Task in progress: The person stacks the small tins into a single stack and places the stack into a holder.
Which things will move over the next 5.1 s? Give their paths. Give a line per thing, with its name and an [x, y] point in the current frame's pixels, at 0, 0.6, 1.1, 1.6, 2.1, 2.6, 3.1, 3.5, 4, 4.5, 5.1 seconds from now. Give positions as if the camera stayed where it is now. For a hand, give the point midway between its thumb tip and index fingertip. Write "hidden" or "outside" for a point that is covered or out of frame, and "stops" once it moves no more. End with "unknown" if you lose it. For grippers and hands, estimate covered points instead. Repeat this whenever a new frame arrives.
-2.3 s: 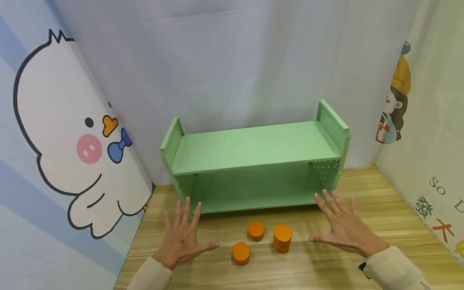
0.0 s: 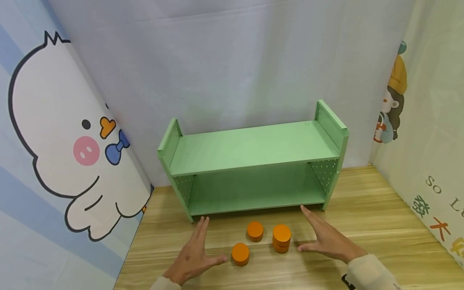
left hand: [217, 230] [218, 232] [219, 234] [221, 238] [225, 241] [228, 242] [230, 245] [232, 247] stops
right hand: [292, 221] [290, 222] [287, 225] [284, 227] [283, 229] [281, 230] [279, 232] stops

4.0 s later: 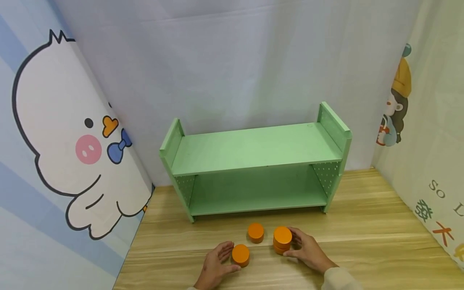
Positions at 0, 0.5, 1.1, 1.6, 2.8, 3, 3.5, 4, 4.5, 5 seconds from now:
small round orange tin: [241, 255] [241, 255] [241, 255] [240, 252] [241, 242] [241, 239] [243, 236] [246, 233] [250, 232] [253, 231]
left hand: [235, 247] [236, 247] [236, 247] [235, 244] [236, 235] [236, 232] [238, 230] [241, 228] [245, 227] [247, 225]

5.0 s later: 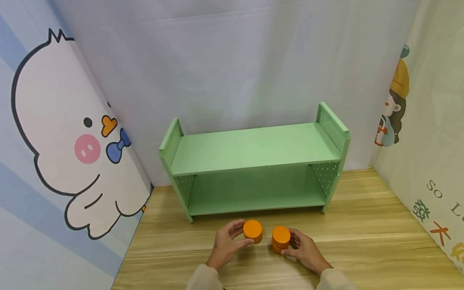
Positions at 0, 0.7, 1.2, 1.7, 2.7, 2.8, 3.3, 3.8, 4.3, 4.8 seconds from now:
small round orange tin: [252, 230] [256, 229] [260, 230] [263, 229] [272, 228] [273, 228] [276, 228] [279, 228] stops
left hand: [246, 225] [250, 223] [254, 224] [257, 223] [265, 222] [266, 222] [269, 222] [272, 221] stops

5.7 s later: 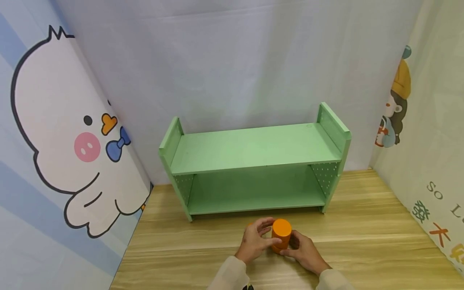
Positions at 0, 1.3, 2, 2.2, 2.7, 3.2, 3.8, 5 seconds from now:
left hand: [273, 223] [259, 224] [254, 223] [253, 224] [251, 224] stops

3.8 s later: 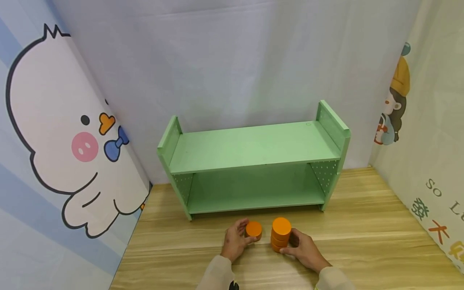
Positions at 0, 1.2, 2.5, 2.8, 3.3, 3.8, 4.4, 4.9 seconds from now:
small round orange tin: [254, 230] [254, 232] [254, 226] [256, 225] [257, 224] [258, 221] [259, 220] [261, 218]
left hand: [249, 223] [249, 224] [248, 219] [250, 219] [251, 216] [251, 214] [252, 213] [255, 211]

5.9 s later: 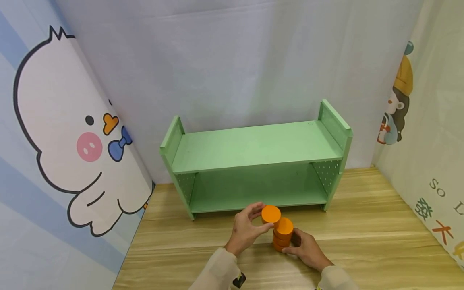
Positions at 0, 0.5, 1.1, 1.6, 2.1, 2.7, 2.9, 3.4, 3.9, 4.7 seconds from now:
small round orange tin: [270, 216] [276, 217] [280, 218] [283, 219] stops
left hand: [264, 209] [269, 210] [273, 211] [275, 212] [277, 212] [277, 213] [276, 214] [270, 219] [269, 226] [273, 231]

